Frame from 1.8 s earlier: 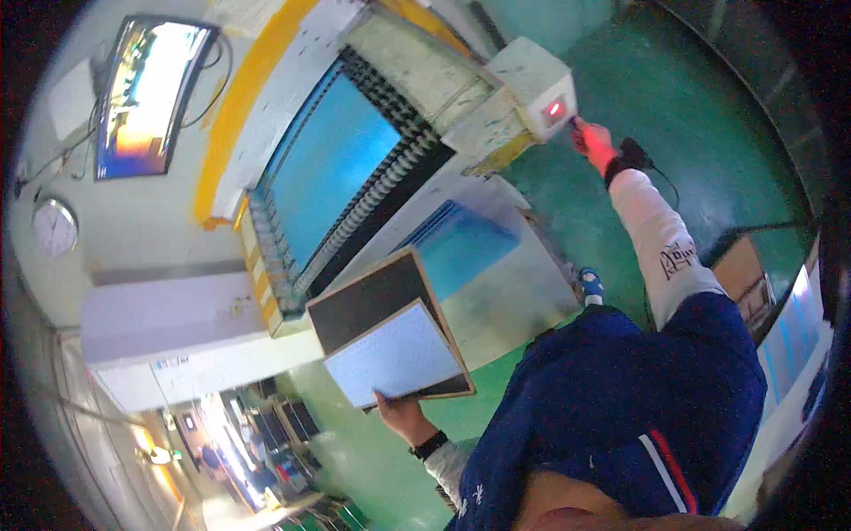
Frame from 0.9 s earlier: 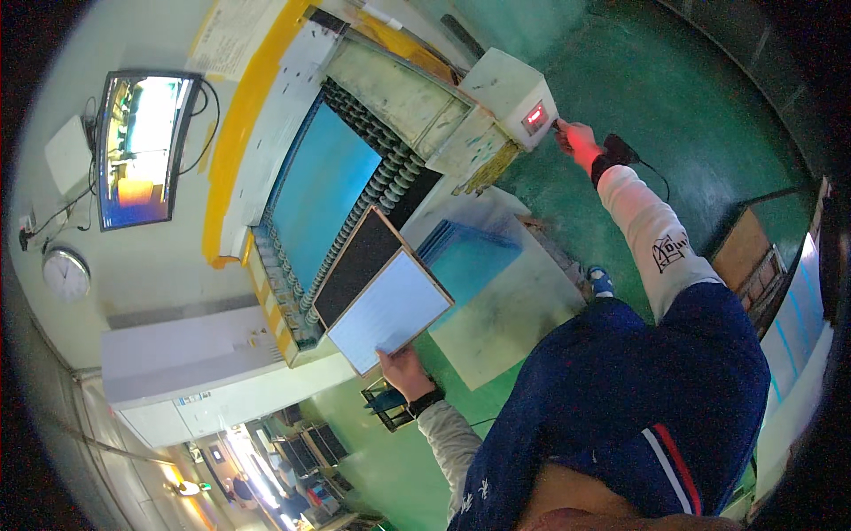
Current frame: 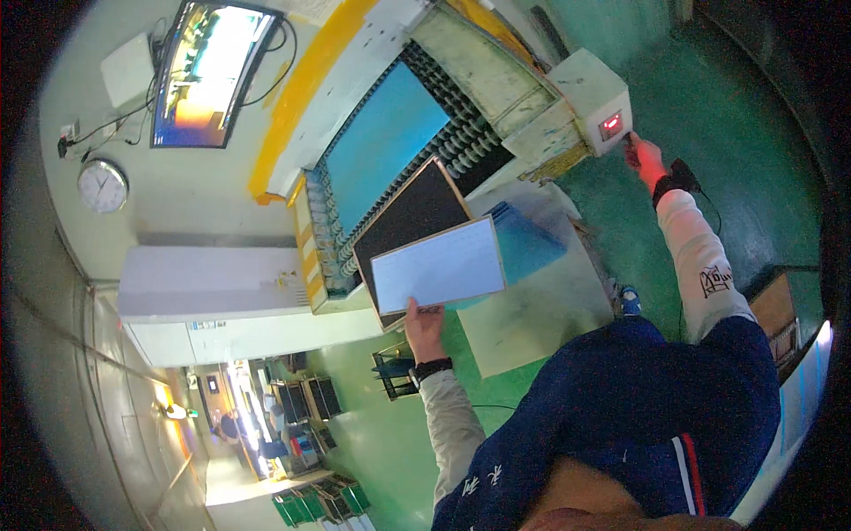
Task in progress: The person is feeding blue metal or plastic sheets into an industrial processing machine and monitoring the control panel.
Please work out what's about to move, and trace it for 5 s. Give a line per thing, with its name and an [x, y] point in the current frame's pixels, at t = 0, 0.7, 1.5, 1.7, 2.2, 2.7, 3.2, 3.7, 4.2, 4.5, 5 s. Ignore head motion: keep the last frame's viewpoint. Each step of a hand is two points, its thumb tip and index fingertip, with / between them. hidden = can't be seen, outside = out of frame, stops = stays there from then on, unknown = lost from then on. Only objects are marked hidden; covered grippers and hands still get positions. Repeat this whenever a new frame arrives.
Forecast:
black panel with copper border: [412, 223] [394, 215] [390, 200] [384, 204] [382, 198] [381, 196] [417, 179] [444, 169] stops
white panel with copper border: [437, 267] [434, 253] [432, 238] [428, 241] [430, 234] [425, 234] [424, 230] [424, 264] [453, 362] [478, 375] [527, 356]
left hand: [414, 300]/[418, 295] [405, 283]/[411, 279] [404, 271]/[409, 268] [400, 271]/[406, 266] [404, 261]/[406, 259] [402, 267]/[403, 264] [395, 259]/[400, 256] [399, 298]/[404, 287] [437, 379]/[440, 370] [474, 384]/[477, 385] [521, 380]/[521, 380]

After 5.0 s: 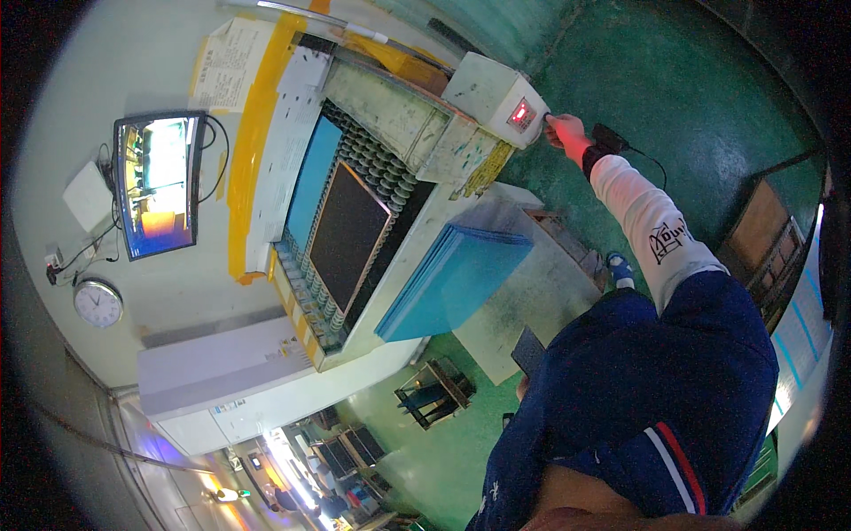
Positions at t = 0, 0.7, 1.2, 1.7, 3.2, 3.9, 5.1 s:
white panel with copper border: [529, 353] [530, 352] [532, 352] [533, 352] [542, 352] [549, 354] [520, 387]
left hand: [530, 377]/[530, 377] [536, 375]/[535, 374] [539, 375]/[538, 373] [540, 374]/[537, 368] [546, 376]/[544, 370] [552, 375]/[552, 375] [522, 400]/[527, 398]
right hand: [546, 116]/[550, 122] [546, 115]/[549, 122] [546, 115]/[548, 122] [550, 114]/[551, 121] [557, 115]/[558, 121] [556, 140]/[557, 146] [431, 292]/[419, 286]

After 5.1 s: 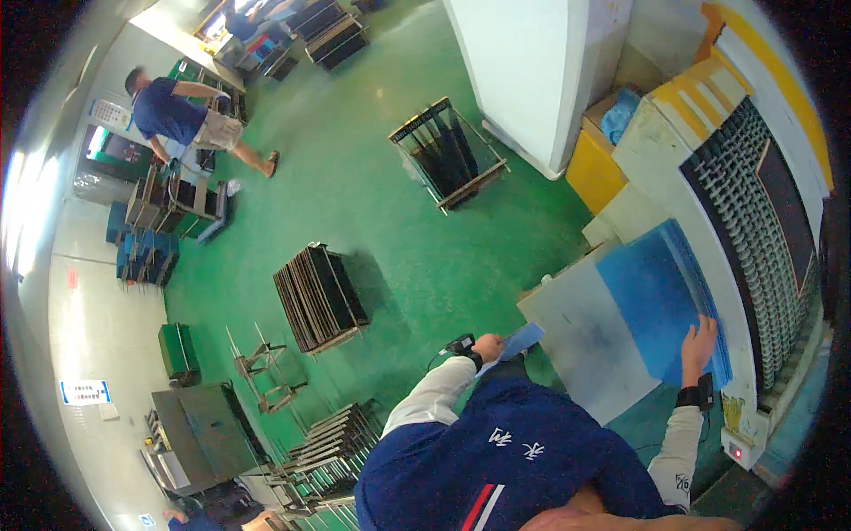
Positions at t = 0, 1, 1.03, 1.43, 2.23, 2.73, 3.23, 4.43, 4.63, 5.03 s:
blue sheet: [648, 303] [653, 319] [654, 321] [647, 331] [667, 327] [766, 295] [782, 304] [810, 323] stops
left hand: [503, 347]/[500, 348] [511, 348]/[511, 345] [511, 348]/[511, 345] [509, 350]/[510, 346] [506, 350]/[504, 345] [511, 340]/[507, 339] [505, 340]/[502, 335] [607, 369]/[613, 359] [603, 369]/[612, 356] [602, 363]/[609, 351]
right hand: [694, 330]/[703, 317] [696, 325]/[703, 315] [696, 324]/[703, 315] [682, 323]/[687, 319] [681, 336]/[687, 335] [749, 373]/[749, 364] [735, 338]/[738, 334] [610, 354]/[613, 351] stops

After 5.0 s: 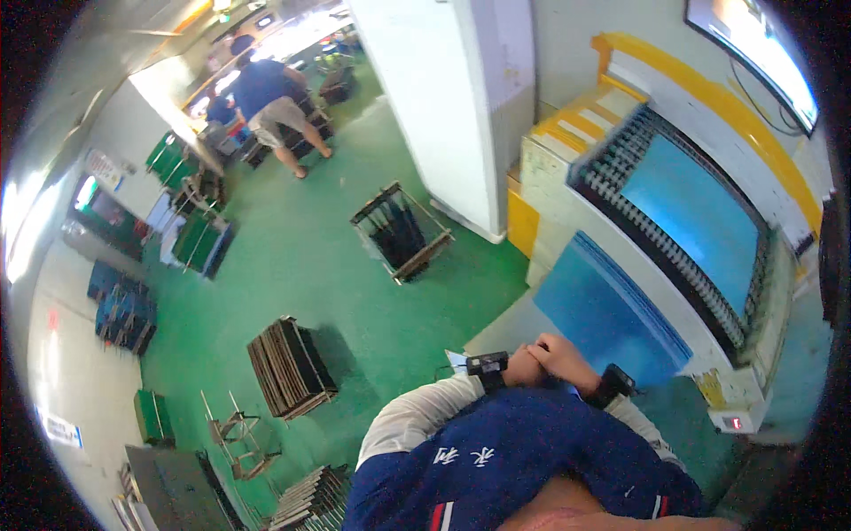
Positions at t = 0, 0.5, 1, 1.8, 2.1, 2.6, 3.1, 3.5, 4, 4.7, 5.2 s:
white panel with copper border: [457, 361] [556, 385] [553, 386] [521, 338] [514, 337] [467, 314] [474, 361] [465, 367] [469, 361] [454, 359] [446, 360]
blue sheet: [602, 316] [602, 316] [602, 316] [588, 328] [586, 325] [584, 324] [595, 324] stops
left hand: [540, 371]/[546, 360] [528, 379]/[529, 376] [527, 380]/[526, 379] [504, 339]/[504, 335] [496, 327]/[497, 329] [453, 310]/[450, 311] [464, 353]/[459, 352] [455, 368]/[448, 370] [459, 380]/[457, 376] [441, 377]/[438, 376] [437, 379]/[433, 378]
right hand: [533, 349]/[540, 351] [593, 307]/[597, 303] [616, 314]/[622, 304] [598, 325]/[603, 323] [595, 325]/[602, 326] [603, 327]/[611, 328] [611, 319]/[618, 319] [617, 321]/[619, 304] [616, 326]/[621, 306] [630, 335]/[635, 319] [628, 329]/[631, 318]

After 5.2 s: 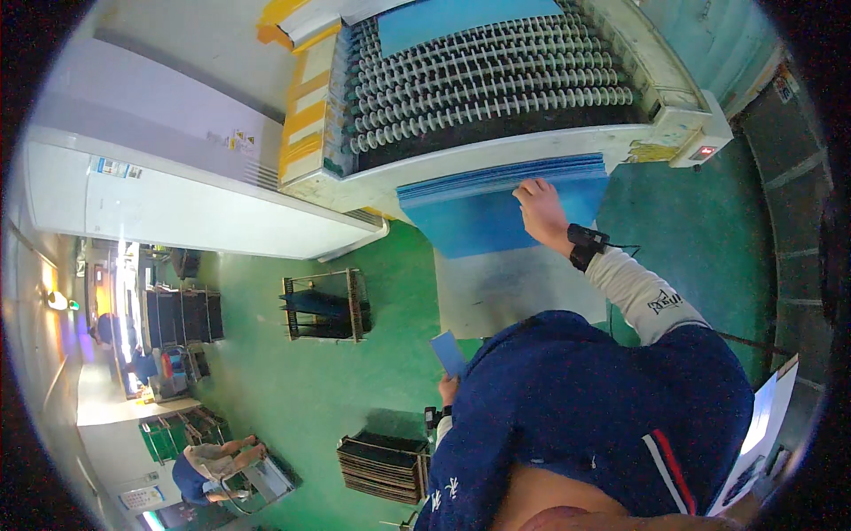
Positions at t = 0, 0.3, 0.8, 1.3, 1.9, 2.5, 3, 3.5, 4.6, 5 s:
blue sheet: [503, 218] [502, 219] [497, 222] [504, 220] [515, 243] [507, 228] [519, 221] [513, 211] stops
right hand: [527, 207]/[518, 196] [527, 208]/[520, 197] [524, 210]/[515, 196] [527, 199]/[523, 194] [518, 241]/[521, 239] [523, 222]/[531, 214] [538, 210]/[534, 207] [622, 192]/[626, 181] stops

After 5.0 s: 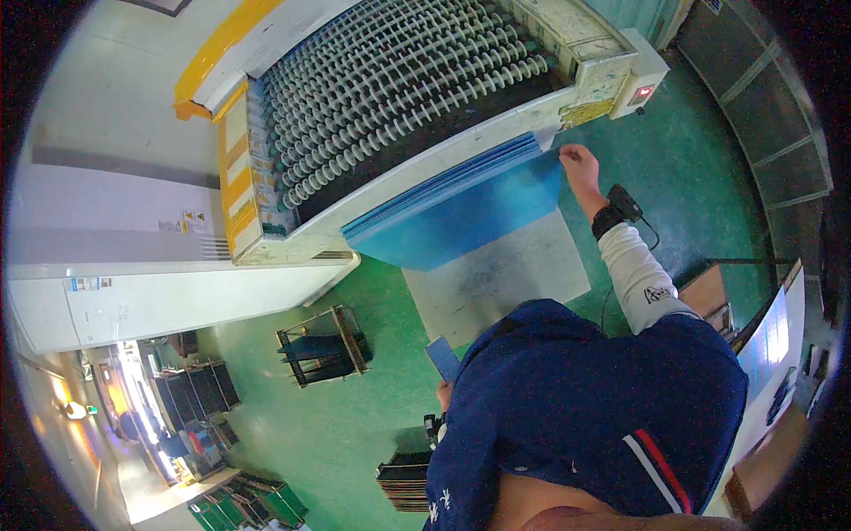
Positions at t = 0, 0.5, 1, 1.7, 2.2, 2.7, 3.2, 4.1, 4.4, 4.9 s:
blue sheet: [463, 216] [457, 218] [460, 218] [448, 227] [449, 232] [430, 263] [353, 191] [339, 67] [352, 53] [336, 52]
right hand: [562, 156]/[564, 149] [557, 155]/[557, 149] [558, 155]/[558, 150] [535, 160]/[537, 152] [534, 166]/[537, 160] [471, 249]/[471, 238] [475, 183]/[469, 172] [342, 95]/[346, 98] [351, 110]/[358, 101] [340, 113]/[340, 96]

